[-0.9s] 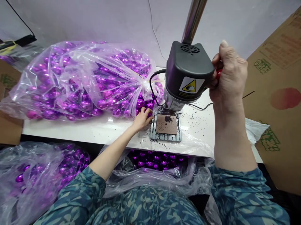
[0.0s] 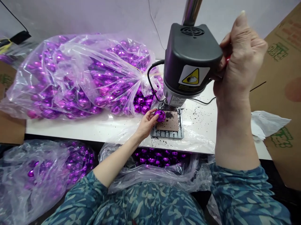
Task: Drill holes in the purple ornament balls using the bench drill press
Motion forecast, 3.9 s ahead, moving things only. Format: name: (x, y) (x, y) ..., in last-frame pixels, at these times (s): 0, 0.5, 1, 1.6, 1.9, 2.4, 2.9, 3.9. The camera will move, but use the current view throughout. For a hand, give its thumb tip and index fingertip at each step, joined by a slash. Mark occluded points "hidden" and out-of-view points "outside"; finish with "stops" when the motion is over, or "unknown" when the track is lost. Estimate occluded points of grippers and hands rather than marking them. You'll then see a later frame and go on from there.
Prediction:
drill press lever with red knob: (227, 60) (226, 61) (227, 60) (221, 83) (215, 102) (211, 114) (210, 115) (220, 87)
purple ornament ball: (160, 116) (166, 115) (169, 118) (169, 118) (169, 118) (169, 118) (169, 118) hidden
left hand: (159, 114)/(157, 109) (167, 118)/(164, 110) (171, 124)/(169, 114) (171, 124)/(168, 114) (171, 124)/(168, 114) (171, 124)/(168, 114) (171, 124)/(168, 114) (147, 112)/(150, 102)
right hand: (243, 6)/(222, 49) (242, 12)/(225, 48) (239, 15)/(224, 49) (256, 49)/(276, 17) (241, 80)/(215, 100) (227, 111)/(214, 120) (223, 108)/(209, 121) (256, 44)/(220, 89)

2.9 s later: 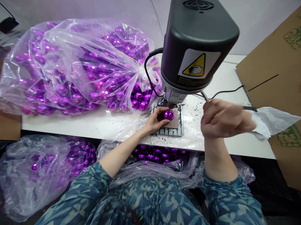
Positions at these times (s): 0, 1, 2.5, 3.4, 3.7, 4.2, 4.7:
drill press lever with red knob: (214, 112) (230, 79) (226, 98) (209, 117) (233, 82) (229, 79) (232, 78)
purple ornament ball: hidden (144, 102) (168, 115) (168, 115) (163, 120) hidden hidden
left hand: (170, 121)/(167, 110) (145, 107)/(148, 97) (170, 121)/(167, 110) (170, 121)/(167, 110) (167, 127)/(163, 117) (145, 107)/(151, 103) (142, 94)/(146, 92)
right hand: (231, 106)/(212, 120) (298, 8)/(230, 82) (267, 72)/(224, 109) (221, 117)/(209, 126) (288, 29)/(229, 80) (299, 12)/(230, 78) (297, 18)/(230, 79)

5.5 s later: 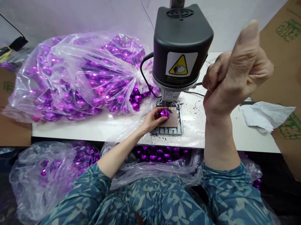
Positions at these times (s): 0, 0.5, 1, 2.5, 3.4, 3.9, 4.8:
drill press lever with red knob: (215, 79) (215, 80) (208, 100) (216, 84) (215, 84) (217, 86) (218, 87)
purple ornament ball: (165, 114) (167, 114) (167, 114) (160, 138) hidden hidden hidden
purple ornament ball: hidden hidden hidden hidden (147, 108) (159, 113) (167, 115)
left hand: (167, 117)/(165, 108) (170, 119)/(168, 109) (170, 118)/(168, 109) (165, 143)/(162, 133) (143, 103)/(148, 100) (159, 115)/(158, 106) (169, 121)/(167, 110)
right hand: (245, 35)/(213, 45) (247, 41)/(210, 77) (232, 87)/(209, 110) (247, 38)/(220, 90) (249, 47)/(215, 91) (248, 51)/(217, 92) (248, 58)/(215, 92)

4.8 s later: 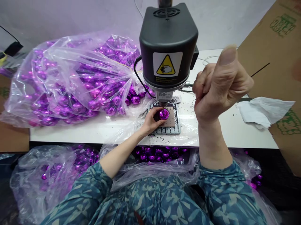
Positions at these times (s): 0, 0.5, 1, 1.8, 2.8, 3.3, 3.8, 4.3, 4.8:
drill press lever with red knob: (205, 85) (199, 101) (195, 109) (200, 76) (201, 79) (204, 81) (203, 82) (201, 97) (196, 106)
purple ornament ball: hidden hidden hidden hidden (150, 109) (160, 111) (164, 114) stops
left hand: (166, 120)/(163, 109) (166, 120)/(163, 109) (167, 120)/(162, 110) (154, 157)/(156, 147) (146, 107)/(146, 105) (163, 115)/(156, 107) (168, 120)/(162, 111) stops
right hand: (229, 55)/(204, 90) (214, 94)/(199, 111) (205, 109)/(197, 118) (226, 28)/(202, 79) (225, 42)/(202, 83) (230, 42)/(205, 84) (231, 48)/(202, 85) (218, 81)/(201, 109) (204, 107)/(199, 117)

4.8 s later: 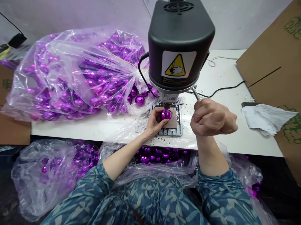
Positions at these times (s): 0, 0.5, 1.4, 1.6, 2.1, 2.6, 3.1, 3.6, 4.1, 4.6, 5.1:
drill press lever with red knob: (203, 111) (216, 67) (213, 58) (213, 57) (221, 55) (219, 60) (208, 104) (202, 112) (214, 86) (213, 79) (214, 80)
purple ornament ball: (140, 100) (140, 100) (139, 98) (143, 102) (161, 114) (167, 115) (166, 115) (166, 115) (165, 116) hidden hidden
left hand: (170, 119)/(163, 111) (170, 119)/(164, 112) (146, 103)/(145, 99) (147, 102)/(145, 97) (164, 115)/(159, 110) (168, 121)/(165, 110) (168, 121)/(165, 110) (168, 121)/(164, 110) (168, 121)/(163, 112) (145, 114)/(148, 113) (146, 100)/(144, 91)

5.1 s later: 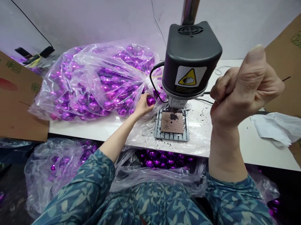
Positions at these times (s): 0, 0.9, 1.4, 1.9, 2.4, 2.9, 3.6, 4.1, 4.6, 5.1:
drill press lever with red knob: (222, 90) (227, 92) (228, 94) (219, 109) (211, 118) (222, 82) (222, 82) (222, 84) (225, 86) (227, 86)
purple ornament ball: (150, 101) (168, 118) (173, 121) (173, 120) (173, 120) (168, 153) hidden hidden hidden hidden
purple ornament ball: hidden hidden hidden hidden hidden hidden hidden (157, 116) (164, 115) (169, 116)
left hand: (153, 105)/(152, 97) (170, 124)/(165, 111) (176, 126)/(173, 116) (176, 125)/(172, 116) (176, 125)/(171, 116) (174, 157)/(172, 148) unknown
right hand: (259, 52)/(223, 95) (261, 58)/(226, 96) (262, 62)/(225, 98) (242, 95)/(220, 120) (226, 111)/(213, 127) (252, 32)/(230, 78) (259, 30)/(222, 82) (259, 33)/(222, 78) (261, 39)/(226, 85) (262, 43)/(226, 87)

